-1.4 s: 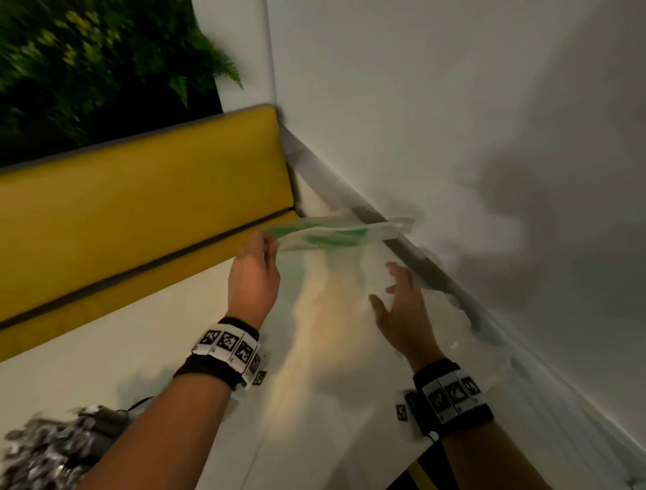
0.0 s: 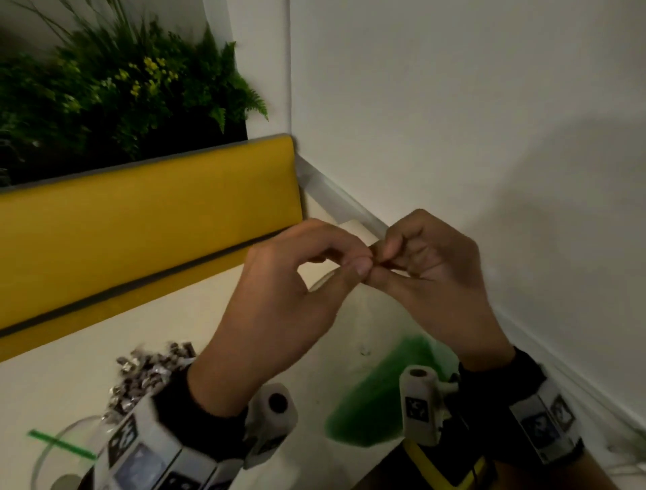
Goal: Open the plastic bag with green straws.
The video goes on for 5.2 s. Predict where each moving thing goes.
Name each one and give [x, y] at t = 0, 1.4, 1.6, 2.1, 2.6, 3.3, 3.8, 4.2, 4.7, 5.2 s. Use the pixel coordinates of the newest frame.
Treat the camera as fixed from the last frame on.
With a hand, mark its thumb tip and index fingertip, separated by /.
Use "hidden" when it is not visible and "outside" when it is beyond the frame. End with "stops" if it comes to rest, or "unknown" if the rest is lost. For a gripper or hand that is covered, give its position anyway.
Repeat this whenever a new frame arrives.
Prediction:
clear plastic bag of green straws: [368, 369] outside outside [220, 477] [227, 472] [246, 473] outside [242, 447] [220, 486] outside
left hand: [372, 267]/[373, 256] [149, 436]/[157, 451] [98, 472]/[99, 488] [137, 453]/[182, 402] [147, 464]/[164, 479] [223, 465]/[212, 455] [250, 465]/[242, 423] [217, 473]/[226, 396] outside/[234, 394] outside
right hand: [354, 267]/[388, 257] [252, 426]/[250, 406] [241, 431]/[244, 431] outside [306, 461]/[245, 416] [308, 430]/[285, 390] [288, 489]/[253, 447] [284, 452]/[301, 418] [263, 444]/[248, 441] outside/[252, 434]

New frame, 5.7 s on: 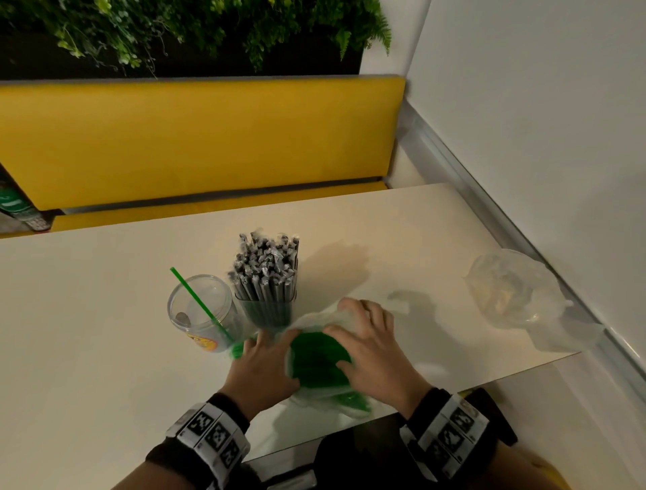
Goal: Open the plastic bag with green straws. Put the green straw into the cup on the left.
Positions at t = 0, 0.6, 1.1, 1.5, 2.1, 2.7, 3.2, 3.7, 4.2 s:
clear plastic bag of green straws: [321, 364] [318, 354] [337, 342] [340, 342] [345, 340] [343, 340] [342, 345] [319, 359] [285, 385]
bunch of green straws: hidden hidden hidden hidden [330, 357] [343, 353] [333, 353] [326, 324] [269, 275]
left hand: [299, 384]/[299, 330] [299, 385]/[295, 338] [298, 381]/[300, 334] [289, 374]/[295, 337] [298, 376]/[307, 334] [297, 359]/[296, 354] [280, 363]/[304, 337] [278, 365]/[293, 346] [249, 354]/[258, 351]
right hand: [338, 371]/[326, 337] [304, 387]/[296, 352] [322, 376]/[301, 345] [289, 379]/[282, 347] [308, 371]/[296, 353] [303, 371]/[304, 368] [327, 361]/[320, 363] [311, 339]/[314, 313] [250, 264]/[258, 274]

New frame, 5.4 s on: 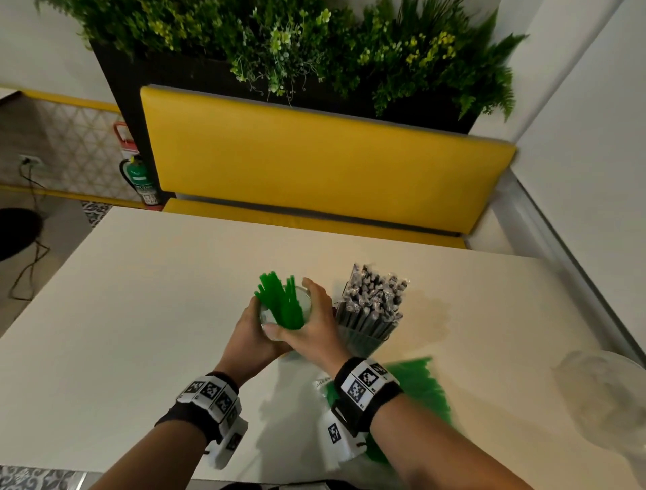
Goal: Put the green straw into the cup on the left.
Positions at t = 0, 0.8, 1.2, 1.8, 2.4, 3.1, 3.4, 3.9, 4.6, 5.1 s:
clear plastic bag of green straws: [394, 404] [394, 404] [394, 404] [433, 430] [450, 424] [445, 411] [442, 415] [451, 412] [418, 410] [390, 402]
clear plastic cup with yellow logo: [286, 313] [303, 313] [307, 312] [309, 319] stops
clear holder of wrapped straws: [369, 308] [369, 308] [378, 317] [394, 300] stops
bunch of green straws: [283, 301] [293, 299] [298, 297] stops
bunch of green straws: hidden hidden hidden hidden hidden [379, 411] [389, 405] [398, 406] [408, 347] [374, 305]
left hand: [299, 341]/[281, 296] [315, 335]/[291, 290] [320, 333]/[293, 289] [388, 430]/[362, 403] [424, 398]/[426, 385] [376, 395]/[396, 404] [377, 398]/[395, 374] [363, 391]/[390, 383] [374, 399]/[381, 373] [369, 367]/[358, 313]
right hand: [266, 327]/[304, 281] [388, 398]/[395, 385] [369, 359]/[385, 302] [431, 396]/[430, 383] [392, 433]/[396, 436] [379, 421]/[386, 420] [380, 412]/[372, 383] [390, 409]/[384, 397] [391, 357]/[392, 336] [352, 292]/[348, 282]

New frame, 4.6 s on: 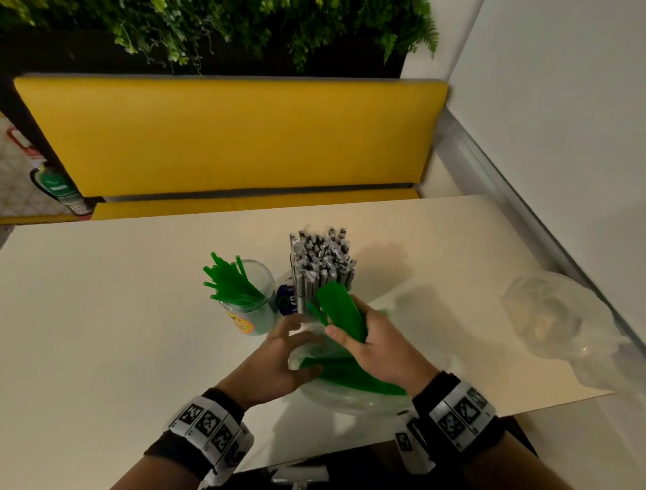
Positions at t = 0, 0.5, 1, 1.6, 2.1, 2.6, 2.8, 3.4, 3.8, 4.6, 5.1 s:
clear plastic bag of green straws: [353, 374] [295, 384] [295, 384] [295, 384] [295, 384] [295, 384] [295, 384] [295, 384] [295, 384] [345, 360] [357, 369]
bunch of green straws: [341, 313] [288, 281] [265, 309] [270, 204] [251, 231] [229, 262] [234, 272] hidden hidden hidden hidden
left hand: [321, 370]/[327, 342] [298, 345]/[282, 291] [276, 363]/[268, 356] [224, 314]/[207, 320] [246, 289]/[226, 260] [258, 307]/[234, 265] [260, 306]/[234, 267] [258, 305]/[240, 271] [257, 306]/[242, 275] [310, 368]/[301, 354] [305, 352]/[304, 329]
right hand: [325, 327]/[324, 306] [262, 273]/[258, 262] [227, 304]/[226, 285] [238, 184]/[248, 201] [219, 212]/[233, 221] [200, 272]/[214, 233] [200, 275]/[239, 216] [202, 263]/[203, 234] [199, 267]/[203, 243] [340, 380]/[332, 385] [346, 414]/[327, 358]

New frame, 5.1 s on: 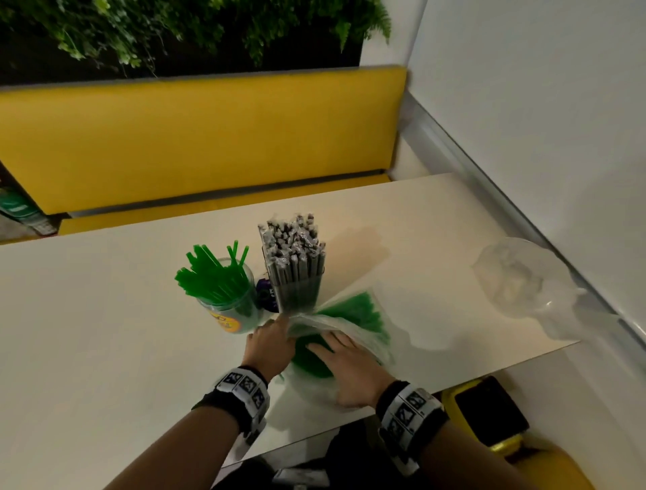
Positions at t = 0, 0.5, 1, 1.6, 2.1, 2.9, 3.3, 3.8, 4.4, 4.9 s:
clear plastic bag of green straws: [338, 349] [332, 330] [331, 337] [339, 342] [319, 341] [263, 346] stops
bunch of green straws: hidden hidden [304, 347] [305, 348] [315, 357] [261, 239] [247, 240] [248, 231] [216, 230] [205, 258]
left hand: [288, 340]/[286, 318] [282, 330]/[286, 323] [280, 332]/[283, 326] [285, 332]/[287, 325] [273, 329]/[280, 317] [225, 314]/[169, 308] [239, 298]/[205, 247] [224, 267]/[222, 254] [248, 293]/[224, 255] [248, 290]/[226, 255]
right hand: [332, 393]/[310, 343] [313, 360]/[305, 330] [311, 361]/[304, 338] [305, 360]/[298, 339] [307, 367]/[304, 356] [232, 212]/[252, 233] [221, 210]/[237, 232] [225, 198]/[242, 223] [179, 209]/[207, 228] [167, 260]/[188, 228]

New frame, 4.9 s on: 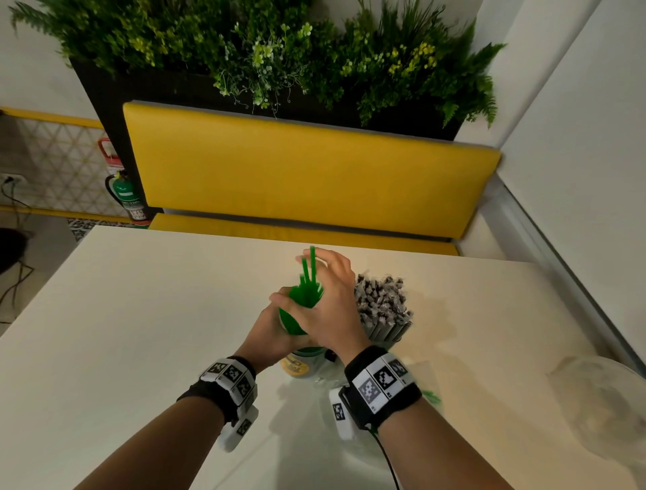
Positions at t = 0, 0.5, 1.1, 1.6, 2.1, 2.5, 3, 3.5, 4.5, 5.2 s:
clear plastic bag of green straws: [373, 419] [373, 419] [373, 419] [382, 410] [388, 410] [392, 415] [401, 422] [409, 430] [380, 432] [380, 432]
bunch of green straws: hidden hidden hidden [376, 406] [363, 415] [361, 414] [378, 416] [381, 415] [433, 331] [356, 298]
left hand: [327, 337]/[312, 295] [321, 345]/[308, 304] [313, 352]/[289, 295] [360, 450]/[351, 452] [346, 428]/[363, 389] [356, 438]/[360, 378] [362, 446]/[365, 397] [364, 391]/[378, 393] [323, 358]/[262, 307] [312, 310]/[316, 300]
right hand: [276, 293]/[295, 266] [286, 302]/[284, 282] [348, 300]/[329, 287] [390, 433]/[378, 398] [354, 435]/[356, 389] [365, 422]/[363, 402] [391, 433]/[376, 414] [391, 433]/[370, 393] [399, 321]/[411, 313] [334, 284]/[336, 287]

